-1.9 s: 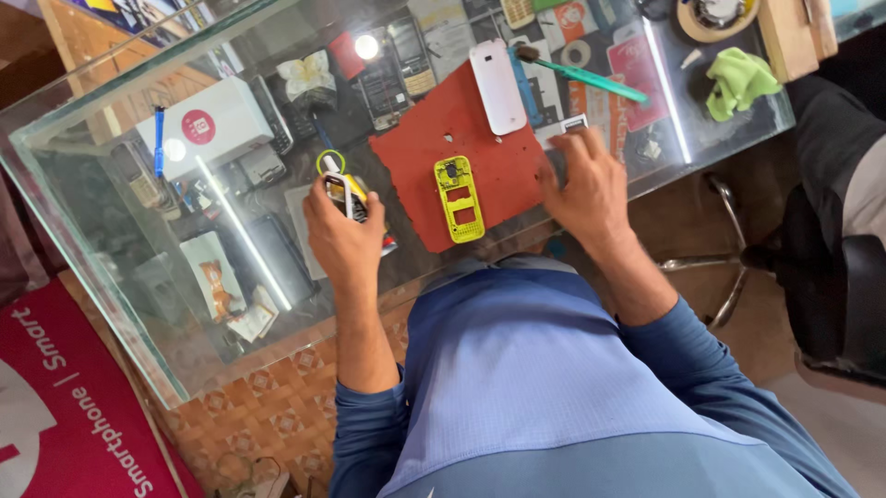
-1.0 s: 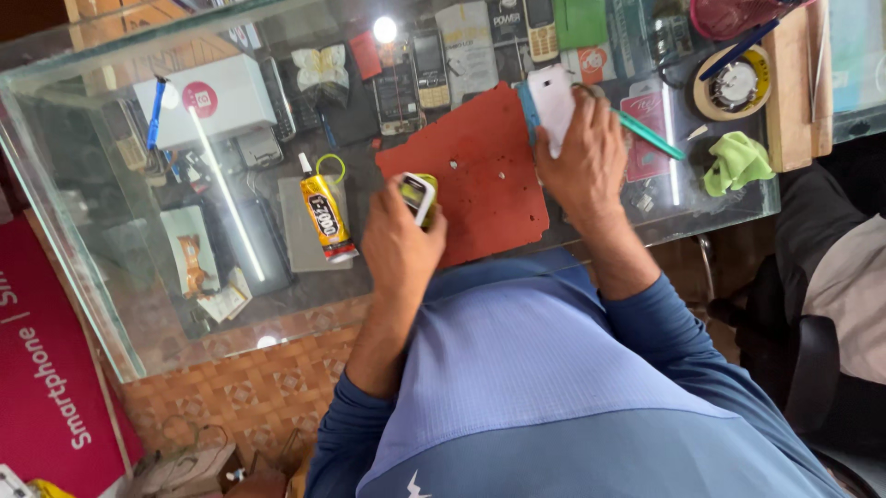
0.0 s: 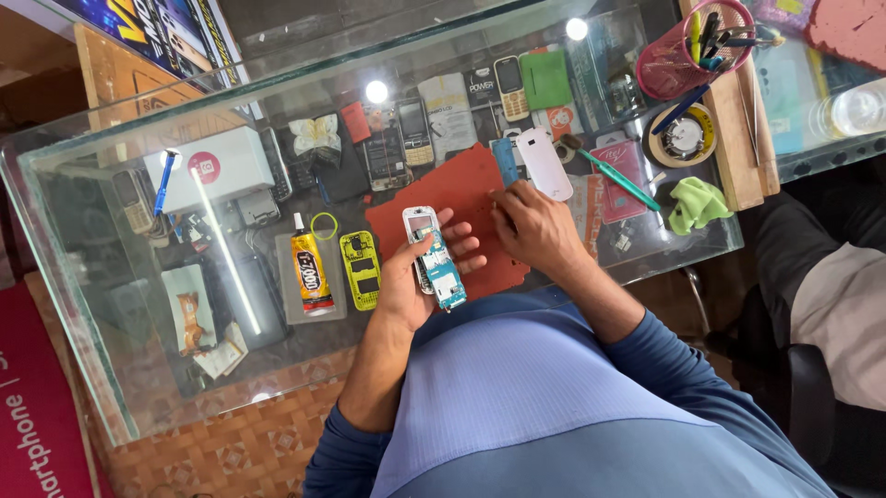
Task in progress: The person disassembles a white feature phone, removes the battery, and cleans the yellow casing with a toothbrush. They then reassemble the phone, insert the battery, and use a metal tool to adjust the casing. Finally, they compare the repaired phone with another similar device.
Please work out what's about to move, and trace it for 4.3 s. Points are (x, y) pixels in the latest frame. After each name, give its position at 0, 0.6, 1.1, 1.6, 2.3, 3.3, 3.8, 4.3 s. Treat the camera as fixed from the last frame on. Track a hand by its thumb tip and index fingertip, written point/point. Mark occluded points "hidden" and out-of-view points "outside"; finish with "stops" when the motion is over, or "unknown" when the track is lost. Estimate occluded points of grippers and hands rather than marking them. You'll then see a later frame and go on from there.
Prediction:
white phone front housing with keypad: (422, 238) (436, 215) (438, 223) (431, 233) (453, 213) (457, 204) stops
blue phone circuit board with screen: (440, 271) (448, 234) (486, 222) (498, 213) (484, 191) (465, 209) stops
left hand: (428, 234)/(450, 211) (397, 200)/(452, 167) (398, 204)/(442, 173) (388, 210)/(444, 205) (420, 210)/(440, 181) (459, 221)/(454, 178) stops
right hand: (498, 212)/(496, 199) (462, 273)/(481, 219) (504, 231)/(488, 203) (524, 212)/(496, 198) (502, 207)/(492, 187) (470, 231)/(464, 199) stops

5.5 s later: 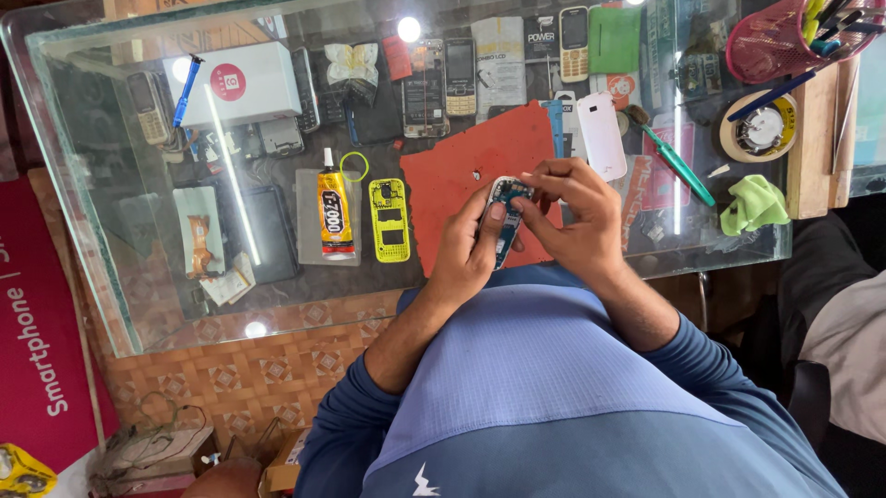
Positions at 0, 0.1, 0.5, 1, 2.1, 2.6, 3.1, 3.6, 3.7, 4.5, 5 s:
white phone front housing with keypad: (504, 214) (508, 214) (509, 202) (531, 202) (460, 211) (489, 245) (496, 249) stops
blue phone circuit board with screen: (507, 221) (511, 219) (513, 208) (531, 209) (460, 212) (489, 247) (500, 251) stops
left hand: (502, 206)/(517, 183) (506, 210)/(520, 186) (511, 216)/(520, 200) (495, 226)/(501, 201) (457, 207)/(475, 200) (484, 248)/(504, 233) (508, 259)/(513, 245) (511, 261)/(514, 248) (511, 261)/(513, 246) stops
right hand: (517, 201)/(523, 173) (523, 205)/(526, 178) (549, 193)/(554, 190) (553, 198)/(559, 187) (579, 177)/(581, 168) (543, 180)/(550, 180) (535, 228)/(541, 229) (535, 235)/(538, 233) (533, 234)/(538, 230) (541, 235)/(543, 229) (571, 228)/(583, 215)

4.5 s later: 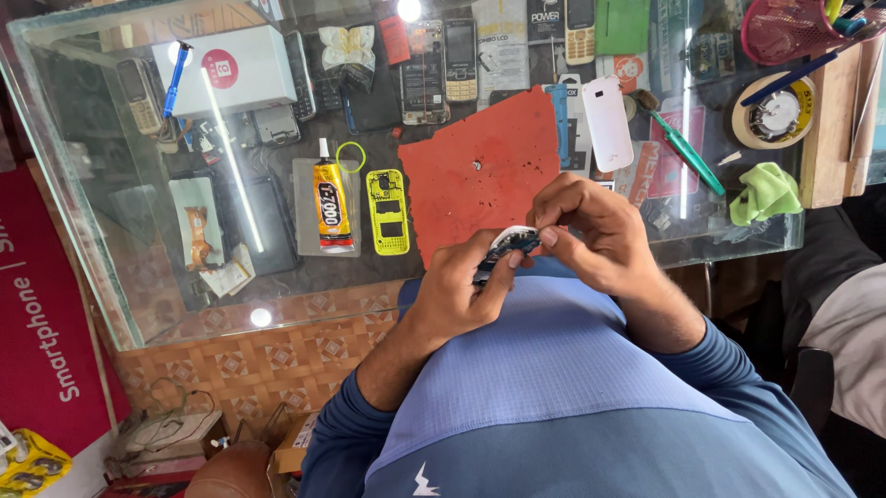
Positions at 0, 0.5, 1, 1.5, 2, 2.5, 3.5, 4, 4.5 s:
white phone front housing with keypad: (504, 248) (503, 247) (503, 250) (505, 248) (505, 249) (508, 245) (328, 243) (437, 215) (439, 214)
blue phone circuit board with screen: (505, 250) (505, 253) (504, 255) (506, 253) (507, 252) (510, 247) (328, 243) (439, 215) (439, 214)
yellow phone casing: (388, 212) (388, 212) (388, 212) (388, 212) (388, 212) (388, 212) (390, 212) (539, 182) (518, 183)
left hand: (517, 256)/(521, 239) (513, 260)/(516, 236) (507, 258)/(513, 238) (515, 255)/(517, 232) (517, 255)/(521, 236) (519, 252)/(522, 233) (272, 254)/(325, 217) (420, 200)/(448, 188) (402, 196)/(450, 185)
right hand: (544, 230)/(546, 224) (575, 223)/(588, 210) (548, 243)/(555, 237) (542, 238)/(544, 234) (543, 232)/(538, 228) (547, 232)/(538, 220) (398, 253)/(375, 165) (545, 229)/(532, 152) (517, 231)/(503, 144)

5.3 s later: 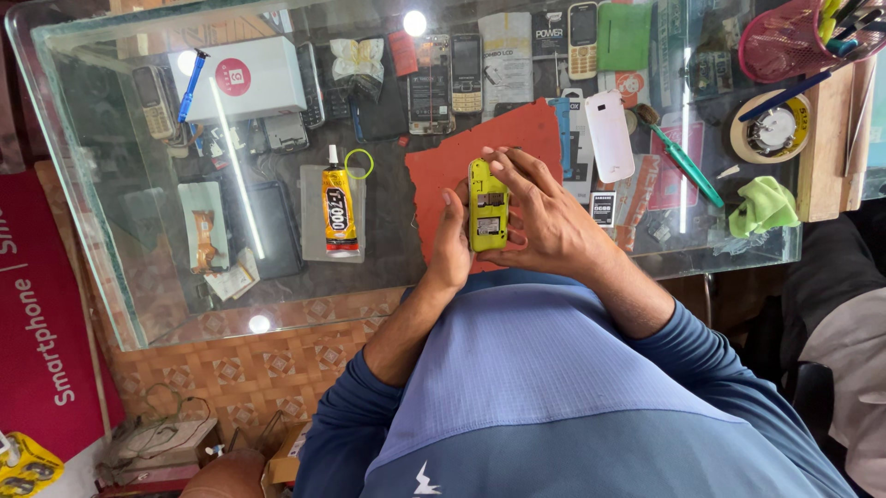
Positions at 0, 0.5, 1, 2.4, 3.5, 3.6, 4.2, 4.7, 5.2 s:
white phone front housing with keypad: (475, 208) (475, 206) (508, 209) (480, 207) (458, 190) (459, 190) (464, 182) stops
blue phone circuit board with screen: (489, 212) (488, 211) hidden (489, 212) (468, 193) (469, 193) (476, 177) stops
yellow phone casing: (487, 205) (487, 203) (513, 213) (492, 204) (470, 185) (469, 185) (474, 177) stops
left hand: (441, 192)/(501, 173) (450, 190)/(501, 183) (502, 217)/(500, 203) (465, 188)/(499, 198) (442, 178)/(468, 177) (442, 178)/(469, 176) (455, 174)/(484, 169) (454, 178)/(487, 166) (457, 175)/(485, 161)
right hand: (484, 258)/(493, 162) (483, 259)/(489, 165) (513, 224)/(510, 191) (488, 252)/(488, 157) (476, 238)/(476, 205) (477, 233)/(478, 202) (477, 234)/(480, 197) (477, 233)/(481, 199) (478, 221)/(482, 188)

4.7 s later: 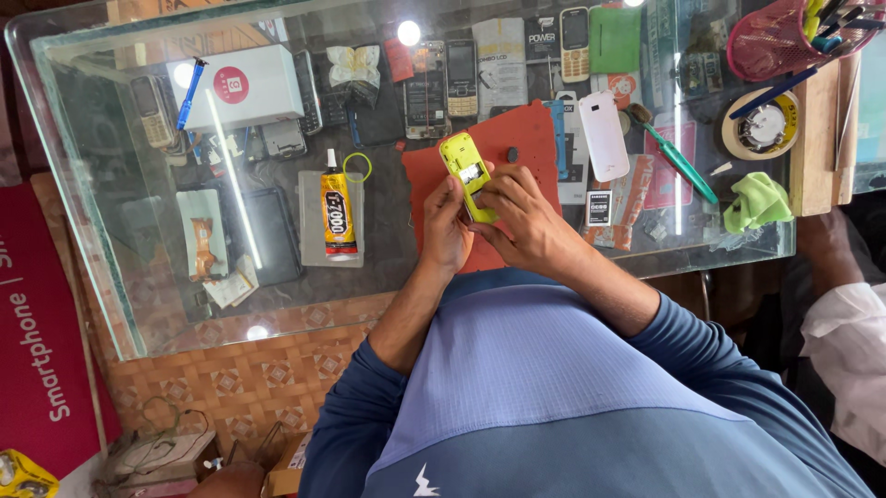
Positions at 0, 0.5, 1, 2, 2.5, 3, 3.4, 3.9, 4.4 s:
white phone front housing with keypad: (461, 181) (458, 177) (468, 180) (422, 172) stops
blue phone circuit board with screen: (472, 177) (471, 171) (468, 180) (422, 172) stops
yellow phone casing: (471, 177) (466, 173) (492, 152) (529, 169) stops
green toothbrush: (673, 155) (673, 155) (673, 155) (663, 133) (538, 200) (536, 198) (535, 199) (546, 201) (578, 187)
left hand: (449, 179)/(482, 167) (452, 176)/(480, 162) (462, 188)/(477, 165) (512, 197)/(496, 145) (512, 208)/(478, 158) (515, 207)/(481, 157) (515, 204)/(487, 163) (517, 204)/(505, 175) (515, 204)/(506, 181)
right hand: (473, 234)/(477, 200) (474, 222)/(477, 189) (503, 201)/(518, 174) (659, 148)/(672, 132) (543, 211)/(545, 208) (539, 207)/(542, 199) (539, 210)/(542, 202) (552, 214)/(560, 209) (589, 201)/(589, 197)

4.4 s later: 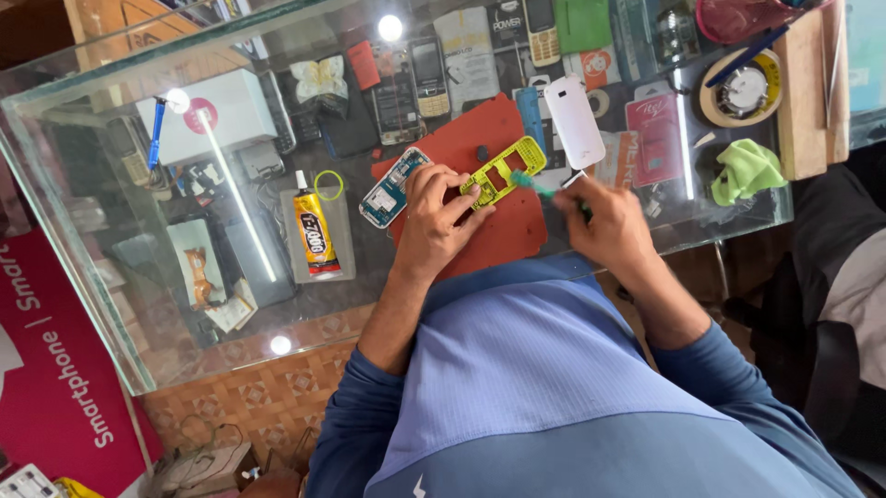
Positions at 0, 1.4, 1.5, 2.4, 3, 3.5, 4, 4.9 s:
yellow phone casing: (504, 173) (505, 179) (506, 180) (581, 55) (557, 36) (532, 54) (485, 214) (476, 209)
green toothbrush: (547, 194) (562, 162) (547, 184) (583, 40) (551, 25) (519, 54) (491, 221) (513, 204)
left hand: (492, 213)/(479, 191) (493, 215)/(480, 195) (492, 216)/(479, 196) (460, 203)/(446, 191) (408, 198)/(392, 184) (432, 202)/(417, 191) (485, 239)/(465, 183) (487, 229)/(463, 192)
right hand: (566, 201)/(566, 198) (576, 168)/(583, 163) (560, 189)/(566, 186) (547, 80)/(621, 19) (516, 71)/(581, 22) (509, 95)/(546, 50) (522, 238)/(501, 198) (547, 225)/(510, 198)

